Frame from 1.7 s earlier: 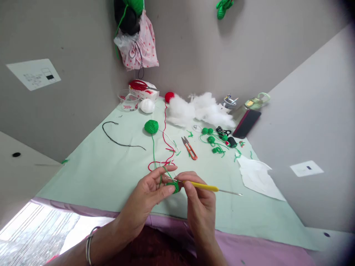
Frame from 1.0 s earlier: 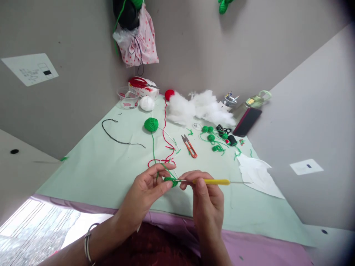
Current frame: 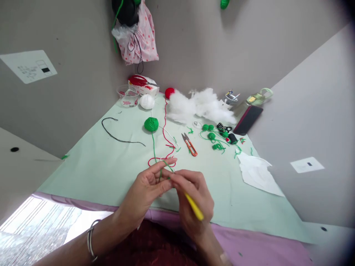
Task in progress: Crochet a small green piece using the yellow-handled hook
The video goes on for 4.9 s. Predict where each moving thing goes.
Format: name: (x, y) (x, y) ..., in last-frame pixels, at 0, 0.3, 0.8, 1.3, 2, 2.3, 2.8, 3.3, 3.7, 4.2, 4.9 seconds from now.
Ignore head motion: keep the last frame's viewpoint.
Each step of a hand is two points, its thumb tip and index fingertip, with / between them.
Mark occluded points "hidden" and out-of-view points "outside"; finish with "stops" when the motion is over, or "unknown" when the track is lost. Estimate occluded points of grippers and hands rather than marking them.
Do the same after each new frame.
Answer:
yellow-handled crochet hook: (192, 204) (212, 183) (212, 177) (192, 210) (212, 181) (212, 178) (196, 214) (191, 208) (206, 183) (214, 188) (207, 194)
small green crochet piece: (169, 178) (172, 178) (173, 180) (170, 180) (174, 181) (174, 181) (174, 183) (172, 179) (177, 183) (171, 180) (176, 181)
right hand: (179, 183)/(171, 176) (193, 176)/(184, 177) (197, 174)/(187, 178) (177, 186)/(172, 174) (196, 176)/(186, 178) (200, 174)/(189, 179) (185, 189)/(175, 181) (179, 186)/(172, 178) (188, 176)/(182, 177) (193, 182)/(182, 180) (185, 182)/(177, 178)

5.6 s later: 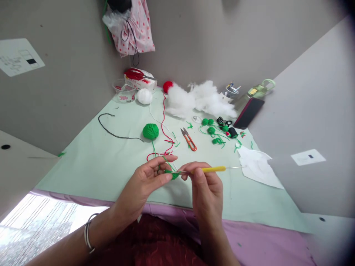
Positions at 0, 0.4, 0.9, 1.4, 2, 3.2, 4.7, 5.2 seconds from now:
yellow-handled crochet hook: (210, 170) (207, 195) (209, 179) (208, 177) (212, 175) (217, 187) (258, 196) (243, 194)
small green crochet piece: (173, 175) (168, 173) (173, 175) (173, 174) (174, 176) (175, 180) (239, 200) (227, 201)
green yarn ball: (150, 132) (150, 132) (150, 132) (150, 132) (150, 132) (150, 132) (150, 132) (147, 142)
left hand: (173, 171)/(176, 158) (174, 173)/(173, 159) (177, 173)/(176, 155) (174, 170)/(174, 155) (176, 175)/(177, 164) (179, 177)/(178, 174) (141, 190)/(149, 185) (153, 140)/(151, 130)
right hand: (196, 168)/(184, 171) (184, 184)/(174, 178) (189, 171)/(180, 172) (190, 171)/(182, 172) (192, 170)/(184, 171) (195, 179)/(184, 181) (255, 193)/(241, 189) (241, 192)/(230, 190)

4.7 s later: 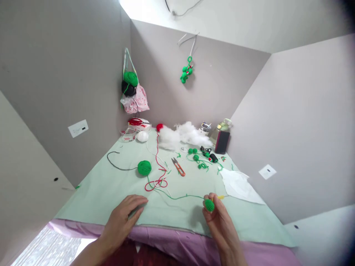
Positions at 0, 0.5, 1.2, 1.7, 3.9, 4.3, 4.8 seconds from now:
yellow-handled crochet hook: (219, 199) (212, 201) (212, 201) (212, 201) (213, 200) (210, 197) (206, 190)
small green crochet piece: (209, 205) (204, 208) (202, 211) (201, 211) (201, 211) (199, 212) (181, 204)
green yarn ball: (144, 168) (145, 169) (152, 170) (156, 174) (152, 149) (137, 155) (137, 155)
left hand: (141, 206)/(147, 203) (149, 168)/(148, 161) (146, 173)/(153, 167) (159, 178)/(160, 170) (155, 150)/(155, 145) (175, 178)/(180, 174) (170, 184)/(181, 199)
right hand: (214, 195)/(211, 197) (209, 198)/(206, 200) (208, 198)/(204, 203) (208, 199)/(204, 203) (207, 198)/(203, 204) (206, 196)/(201, 203) (196, 190)/(188, 195)

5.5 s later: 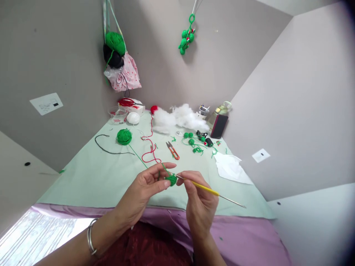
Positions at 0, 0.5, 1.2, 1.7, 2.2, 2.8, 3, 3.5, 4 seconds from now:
yellow-handled crochet hook: (204, 188) (204, 188) (213, 194) (211, 193) (210, 192) (203, 201) (204, 197) (202, 178) (208, 195)
left hand: (173, 180)/(175, 166) (177, 181)/(177, 166) (171, 179)/(172, 168) (174, 180)/(170, 177) (172, 180)/(170, 180) (175, 179)/(175, 166) (176, 182)/(173, 159) (174, 183)/(174, 163) (171, 183)/(170, 161)
right hand: (185, 178)/(180, 176) (185, 178)/(179, 178) (198, 182)/(187, 180) (197, 184)/(185, 184) (195, 184)/(183, 184) (182, 189)/(178, 186) (183, 184)/(177, 181) (193, 175)/(185, 180) (186, 186)/(176, 189)

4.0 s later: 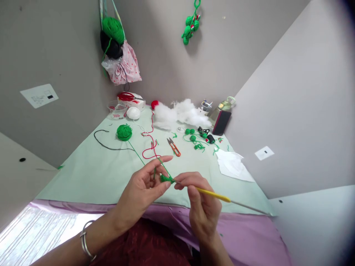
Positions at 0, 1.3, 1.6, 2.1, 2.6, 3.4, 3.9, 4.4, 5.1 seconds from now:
yellow-handled crochet hook: (213, 194) (204, 178) (209, 176) (185, 215) (188, 202) (205, 174) (184, 212) (199, 183) (200, 171)
left hand: (173, 181)/(172, 158) (174, 176)/(174, 160) (174, 178)/(175, 162) (177, 179)/(177, 162) (175, 176)/(173, 159) (170, 175)/(171, 160) (174, 177)/(171, 158) (174, 176)/(172, 157) (168, 170)/(171, 160)
right hand: (189, 185)/(178, 188) (185, 173)/(179, 176) (195, 173)/(185, 180) (177, 188)/(170, 183) (176, 180)/(168, 177) (191, 171)/(181, 176) (174, 186)/(165, 181) (178, 175)/(170, 173) (188, 168)/(180, 173)

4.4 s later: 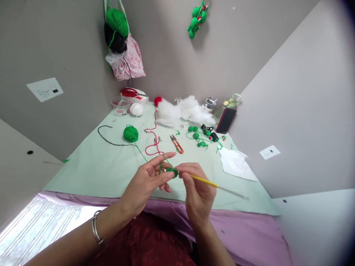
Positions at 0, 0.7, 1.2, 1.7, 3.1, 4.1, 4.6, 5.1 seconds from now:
yellow-handled crochet hook: (203, 180) (204, 168) (197, 198) (203, 175) (210, 173) (211, 182) (204, 178) (206, 179)
left hand: (177, 172)/(175, 154) (172, 167)/(174, 157) (176, 174)/(174, 158) (176, 172)/(177, 157) (173, 168)/(175, 160) (170, 167)/(174, 156) (175, 171)/(175, 154) (178, 176)/(176, 155)
right hand: (182, 172)/(173, 170) (192, 164)/(183, 169) (178, 180)/(169, 176) (186, 167)/(178, 169) (193, 169)/(183, 173) (190, 174)/(181, 174) (185, 170)/(177, 172) (186, 171)/(180, 172)

